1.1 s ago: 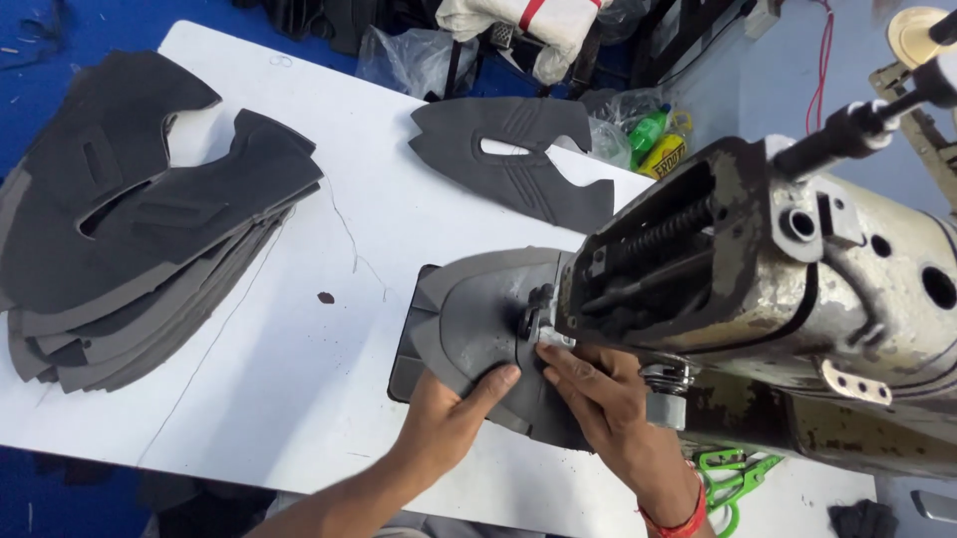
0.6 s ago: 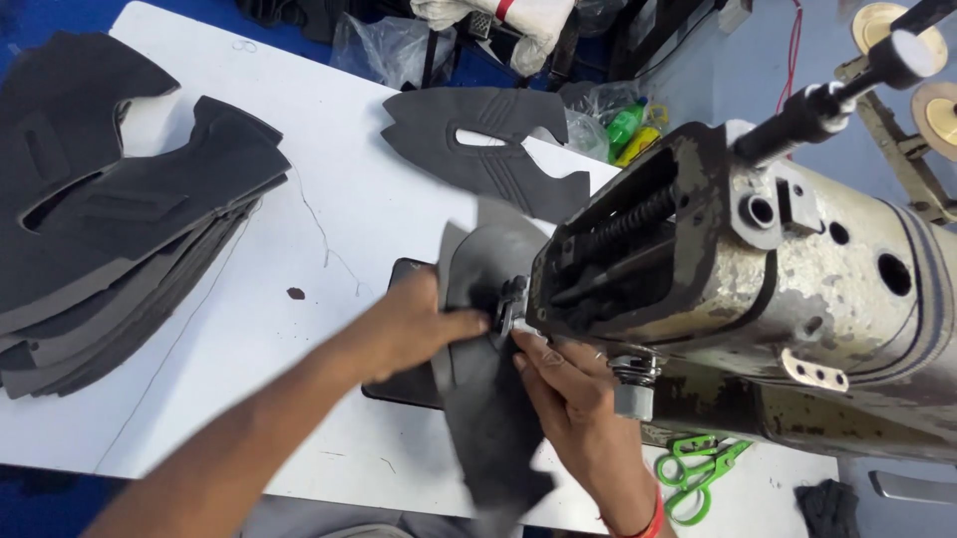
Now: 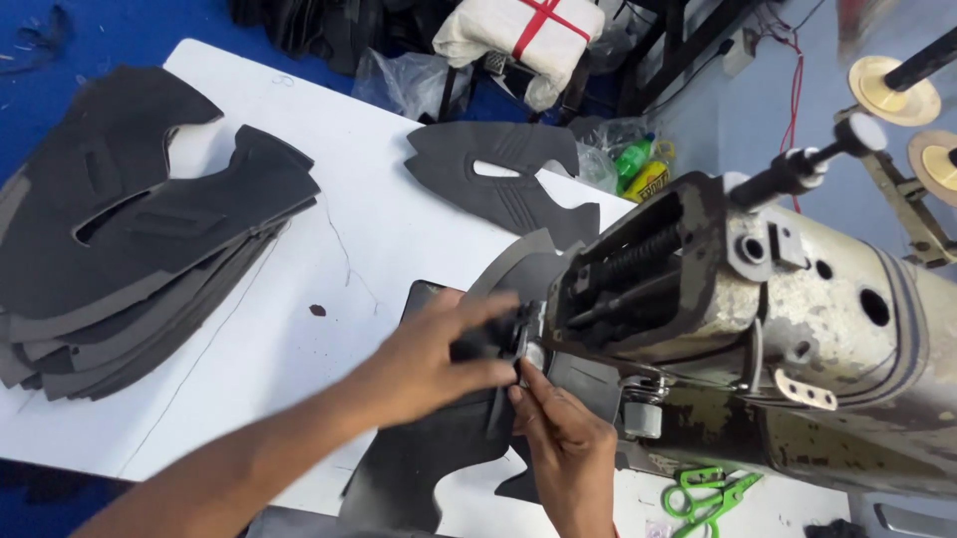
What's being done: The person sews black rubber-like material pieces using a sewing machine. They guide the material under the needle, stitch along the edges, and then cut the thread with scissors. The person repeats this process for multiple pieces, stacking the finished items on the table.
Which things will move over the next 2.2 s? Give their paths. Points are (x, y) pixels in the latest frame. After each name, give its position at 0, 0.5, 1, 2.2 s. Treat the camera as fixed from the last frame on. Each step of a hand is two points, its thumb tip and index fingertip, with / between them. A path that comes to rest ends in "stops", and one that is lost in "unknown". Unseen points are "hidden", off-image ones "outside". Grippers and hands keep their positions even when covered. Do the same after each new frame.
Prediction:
black shoe upper piece: (496, 386) (477, 384) (473, 373) (491, 330)
left hand: (508, 365)/(510, 283) (503, 363)/(504, 300) (497, 351)/(499, 282) (448, 367)/(443, 338)
right hand: (519, 395)/(526, 361) (508, 401)/(521, 369) (504, 384)/(519, 357) (647, 438)/(689, 406)

